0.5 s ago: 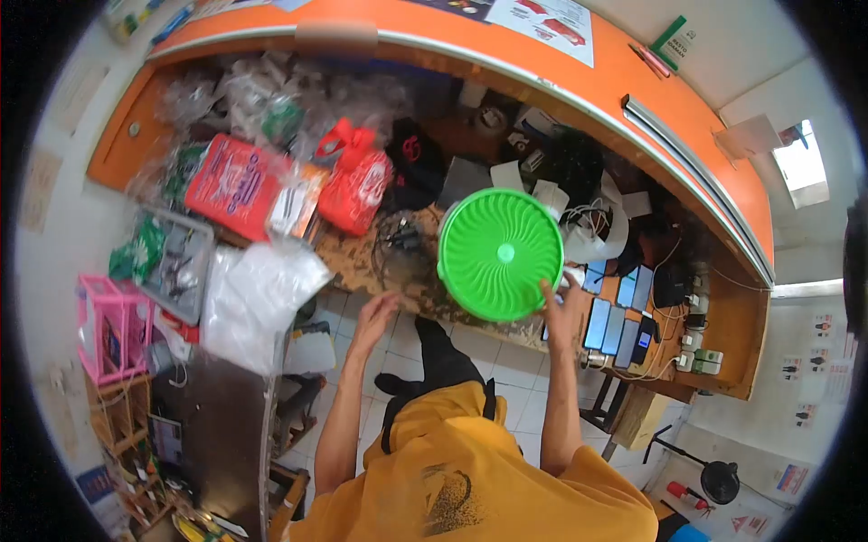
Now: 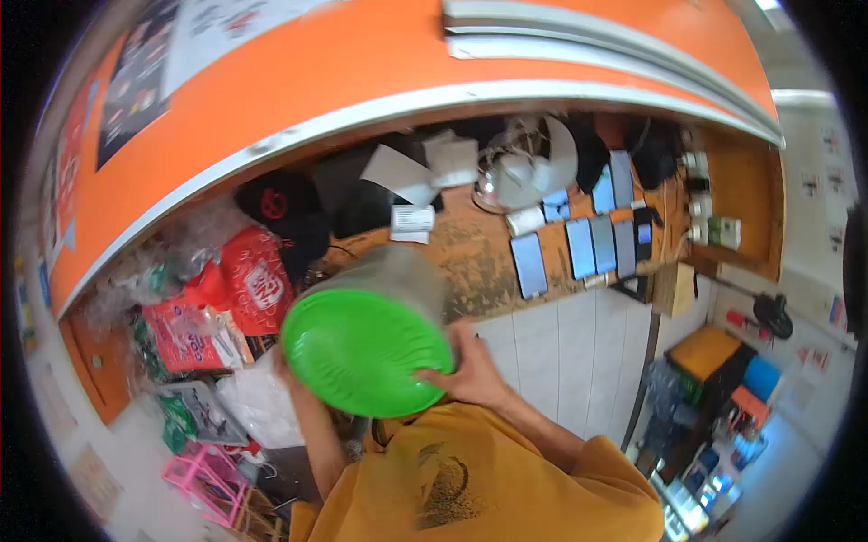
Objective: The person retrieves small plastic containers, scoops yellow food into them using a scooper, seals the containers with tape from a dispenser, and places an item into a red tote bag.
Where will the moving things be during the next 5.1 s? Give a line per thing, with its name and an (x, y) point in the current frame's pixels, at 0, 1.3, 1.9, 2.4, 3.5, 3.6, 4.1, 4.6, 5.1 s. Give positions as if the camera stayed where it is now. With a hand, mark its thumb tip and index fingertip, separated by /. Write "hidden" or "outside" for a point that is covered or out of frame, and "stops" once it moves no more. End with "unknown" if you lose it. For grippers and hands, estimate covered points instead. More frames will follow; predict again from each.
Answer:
plastic tub with round green lid: (369, 341) (436, 307) stops
small white packet: (525, 220) (525, 220) (519, 174) (538, 194) hidden hidden hidden hidden hidden
left hand: (272, 346)/(295, 321) (374, 328)/(371, 278) (333, 412)/(321, 388) (437, 458)/(430, 444) (527, 413)/(527, 407) (531, 416)/(530, 410) (551, 444)/(550, 439) (584, 495)/(580, 494) (577, 514)/(575, 512)
right hand: (421, 367)/(443, 336) (532, 252)/(565, 234) (536, 180)/(543, 156) (521, 150)/(530, 121) (467, 399)/(460, 392) (474, 426)/(468, 419) (526, 484)/(518, 479) (543, 509)/(538, 506) (545, 534)/(541, 533)

